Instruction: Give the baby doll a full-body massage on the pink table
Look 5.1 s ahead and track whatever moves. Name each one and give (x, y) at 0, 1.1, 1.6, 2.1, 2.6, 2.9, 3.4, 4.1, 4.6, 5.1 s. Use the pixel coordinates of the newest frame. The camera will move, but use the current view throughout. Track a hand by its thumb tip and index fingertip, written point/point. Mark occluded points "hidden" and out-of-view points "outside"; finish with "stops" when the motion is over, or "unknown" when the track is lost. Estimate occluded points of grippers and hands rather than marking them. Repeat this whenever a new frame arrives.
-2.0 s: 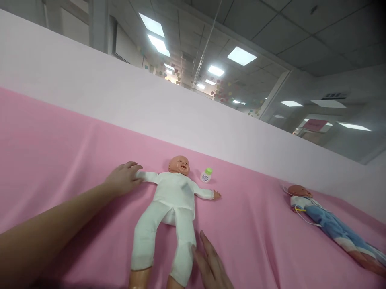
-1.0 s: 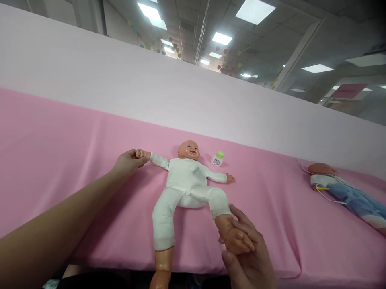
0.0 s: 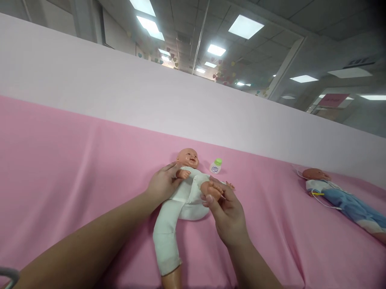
left hand: (181, 177)/(182, 165) (168, 162)/(164, 161) (178, 182)/(184, 171) (175, 172)/(175, 165) (155, 158)/(156, 161) (161, 158)/(161, 160) (180, 182)/(183, 171) (172, 168)/(173, 166) (153, 160)/(155, 161) (174, 170)/(173, 164)

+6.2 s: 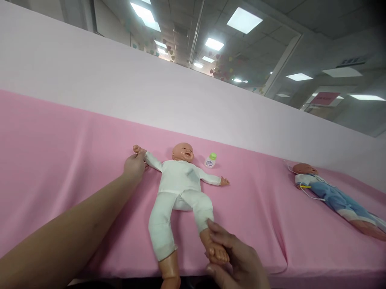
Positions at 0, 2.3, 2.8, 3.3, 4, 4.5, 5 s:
left hand: (145, 151)/(145, 156) (147, 150)/(146, 154) (168, 163)/(167, 160) (173, 172)/(174, 166) (145, 157)/(130, 148) (144, 160)/(133, 148) (153, 157)/(146, 147)

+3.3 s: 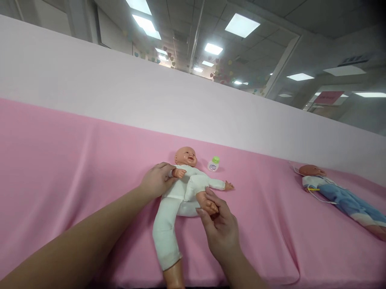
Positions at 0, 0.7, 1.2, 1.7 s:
left hand: (177, 177)/(177, 170) (149, 161)/(134, 153) (148, 165)/(136, 153) (157, 162)/(150, 151)

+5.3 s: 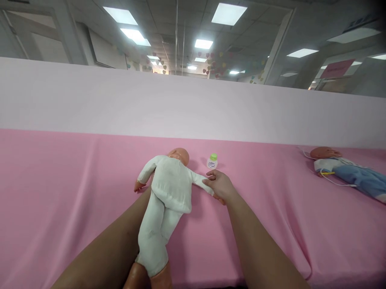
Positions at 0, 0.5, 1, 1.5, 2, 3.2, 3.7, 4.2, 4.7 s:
baby doll in white outfit: (171, 193) (173, 192) (172, 193) (172, 189) (178, 187) stops
right hand: (204, 180)/(207, 176) (206, 177)/(205, 172) (184, 222)/(174, 222) (165, 235)/(161, 232) (182, 233)/(195, 236) (187, 204)/(186, 217) (182, 205)/(176, 193) (175, 207)/(179, 183) (176, 194)/(183, 176)

